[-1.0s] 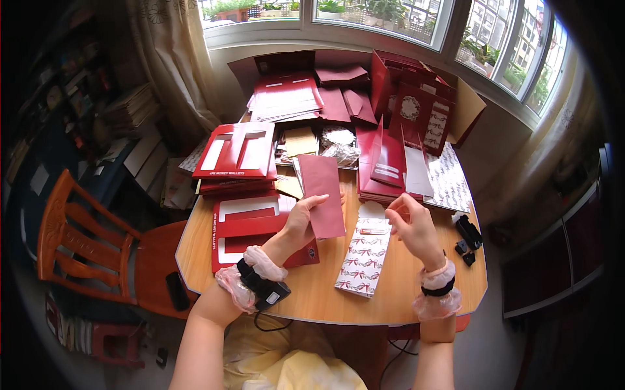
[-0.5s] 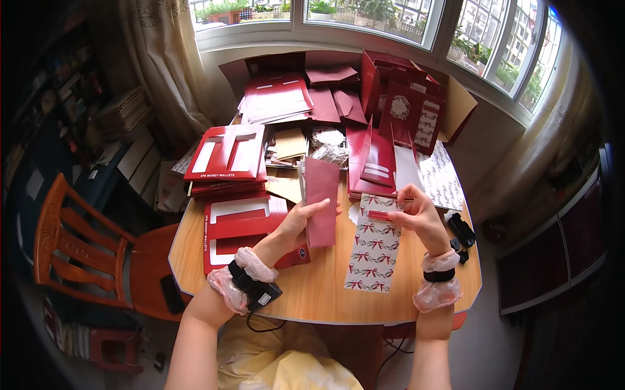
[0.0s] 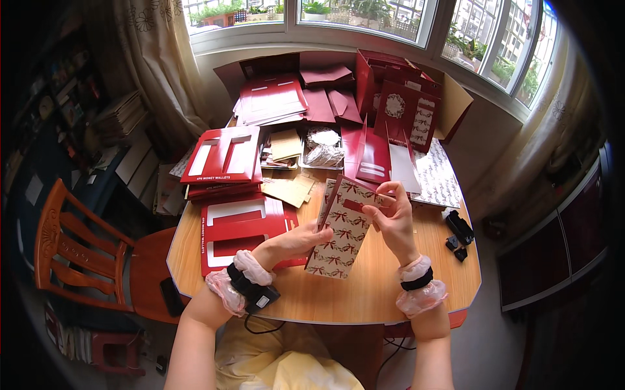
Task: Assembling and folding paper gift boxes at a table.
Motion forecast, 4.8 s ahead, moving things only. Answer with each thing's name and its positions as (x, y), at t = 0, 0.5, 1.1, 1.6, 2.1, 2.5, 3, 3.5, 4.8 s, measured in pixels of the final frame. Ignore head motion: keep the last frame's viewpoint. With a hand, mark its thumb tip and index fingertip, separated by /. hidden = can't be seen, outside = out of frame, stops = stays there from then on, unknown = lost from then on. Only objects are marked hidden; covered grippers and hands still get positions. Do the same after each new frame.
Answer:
stack of maroon paper envelopes: (329, 200) (346, 204) (351, 195) (350, 198) hidden hidden hidden hidden hidden
white envelope with red bow pattern: (343, 230) (345, 218) (348, 215) (345, 214) (349, 210) (360, 225) (357, 220) (360, 220) (346, 233)
left hand: (334, 231)/(346, 226) (343, 234)/(349, 213) (346, 231)/(350, 208) (343, 228)/(349, 211) (343, 230)/(347, 215) (345, 245)/(351, 221) (338, 217)/(335, 200) (343, 224)/(346, 216) (340, 232)/(341, 220)
right hand: (364, 208)/(379, 193) (354, 217)/(352, 199) (347, 218)/(357, 196) (344, 219)/(355, 201) (345, 220)/(352, 202) (378, 213)/(374, 203) (381, 226)/(380, 219) (379, 227)/(381, 220) (353, 255)/(359, 222)

